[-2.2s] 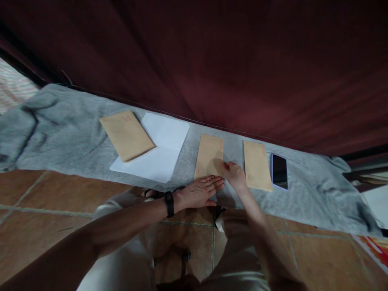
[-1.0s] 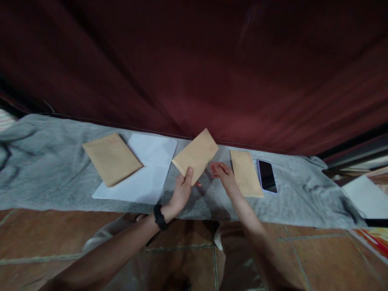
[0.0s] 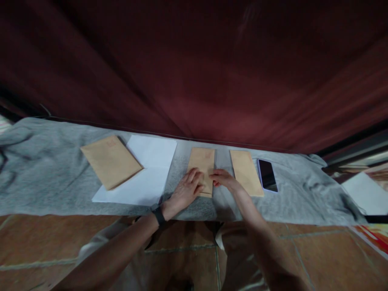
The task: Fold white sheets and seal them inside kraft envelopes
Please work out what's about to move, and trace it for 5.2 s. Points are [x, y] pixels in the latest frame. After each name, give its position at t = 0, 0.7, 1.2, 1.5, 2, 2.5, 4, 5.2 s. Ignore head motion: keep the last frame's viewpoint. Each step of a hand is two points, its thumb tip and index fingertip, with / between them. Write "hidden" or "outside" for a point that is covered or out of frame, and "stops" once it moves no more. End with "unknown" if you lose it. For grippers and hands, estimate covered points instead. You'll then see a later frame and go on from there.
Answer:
kraft envelope: [201, 171] [202, 171] [201, 170] [201, 170] [201, 170] [201, 170] [201, 171] [205, 161]
left hand: [202, 186]/[203, 175] [204, 197]/[207, 185] [193, 185]/[197, 176] [186, 178]/[192, 167] [188, 174]/[192, 166] [197, 192]/[197, 174] [196, 190]/[192, 185] [204, 183]/[204, 176]
right hand: [207, 177]/[211, 181] [202, 161]/[202, 151] [194, 167]/[191, 157] [191, 174]/[188, 165] [194, 192]/[188, 181] [197, 195]/[192, 183] [211, 190]/[212, 183] [212, 178]/[214, 182]

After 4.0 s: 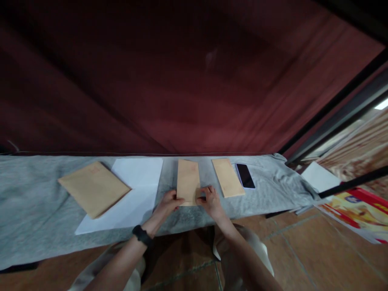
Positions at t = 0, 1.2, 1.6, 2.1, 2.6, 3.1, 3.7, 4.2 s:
kraft envelope: [189, 182] [191, 172] [185, 170] [198, 164] [189, 165] [191, 173] [190, 182] [189, 182]
left hand: [186, 201]/[182, 197] [192, 191]/[192, 186] [187, 187]/[183, 182] [191, 181]/[193, 181] [198, 186]/[197, 185] [190, 192]/[186, 191] [188, 200]/[183, 196] [180, 185]/[180, 187]
right hand: [200, 199]/[200, 192] [199, 186]/[201, 190] [205, 182]/[203, 179] [208, 179]/[204, 175] [202, 181]/[202, 181] [202, 186]/[205, 188] [200, 194]/[198, 183] [195, 202]/[195, 187]

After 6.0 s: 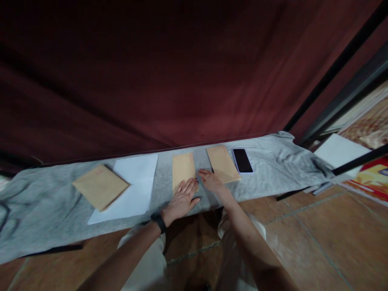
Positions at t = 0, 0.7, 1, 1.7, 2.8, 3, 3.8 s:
kraft envelope: [184, 173] [184, 173] [184, 173] [187, 156] [186, 174] stops
left hand: [199, 199]/[198, 184] [191, 194]/[197, 187] [192, 193]/[199, 185] [170, 165]/[173, 167] [185, 192]/[184, 194] [187, 193]/[186, 197] [192, 165]/[194, 158]
right hand: [202, 179]/[195, 175] [203, 180]/[197, 175] [202, 180]/[197, 175] [197, 168]/[189, 175] [189, 199]/[186, 188] [191, 202]/[190, 188] [194, 203]/[195, 187]

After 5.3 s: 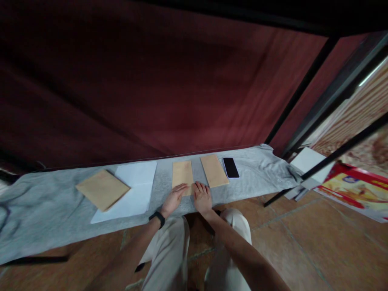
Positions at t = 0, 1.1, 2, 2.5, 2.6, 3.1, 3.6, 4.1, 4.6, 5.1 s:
left hand: [182, 193]/[190, 189] [178, 195]/[187, 189] [182, 209]/[184, 197] [185, 206]/[187, 196] [185, 206]/[187, 196] [185, 206]/[187, 196] [184, 205]/[187, 196] [179, 208]/[182, 197] [176, 197]/[174, 186] [180, 196]/[181, 194]
right hand: [195, 193]/[193, 185] [184, 202]/[183, 192] [190, 202]/[191, 194] [187, 175]/[188, 169] [186, 173]/[188, 167] [187, 179]/[187, 172] [186, 199]/[185, 189] [184, 207]/[186, 194] [185, 206]/[189, 193] [186, 199]/[185, 187]

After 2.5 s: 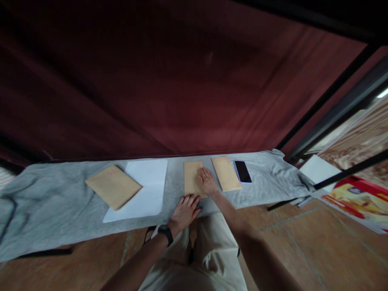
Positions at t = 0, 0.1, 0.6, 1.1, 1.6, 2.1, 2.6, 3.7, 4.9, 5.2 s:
left hand: [200, 209]/[200, 199] [199, 209]/[201, 198] [199, 209]/[201, 198] [198, 208]/[201, 199] [193, 211]/[195, 199] [189, 198]/[187, 187] [196, 199]/[196, 197] [198, 196]/[194, 199] [203, 177]/[202, 168] [204, 180]/[204, 171]
right hand: [200, 177]/[200, 170] [199, 174]/[200, 167] [200, 180]/[200, 173] [200, 202]/[200, 191] [198, 210]/[201, 196] [198, 208]/[203, 196] [201, 202]/[199, 190] unknown

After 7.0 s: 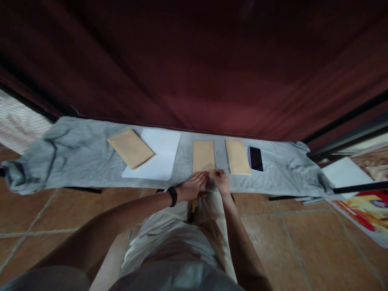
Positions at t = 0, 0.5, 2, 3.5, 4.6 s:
left hand: [206, 195]/[209, 179] [206, 172]/[211, 158] [207, 186]/[210, 174] [198, 186]/[200, 175] [211, 162]/[213, 153]
right hand: [216, 174]/[214, 173] [214, 167]/[211, 164] [214, 174]/[212, 172] [204, 186]/[204, 175] [205, 185]/[204, 175]

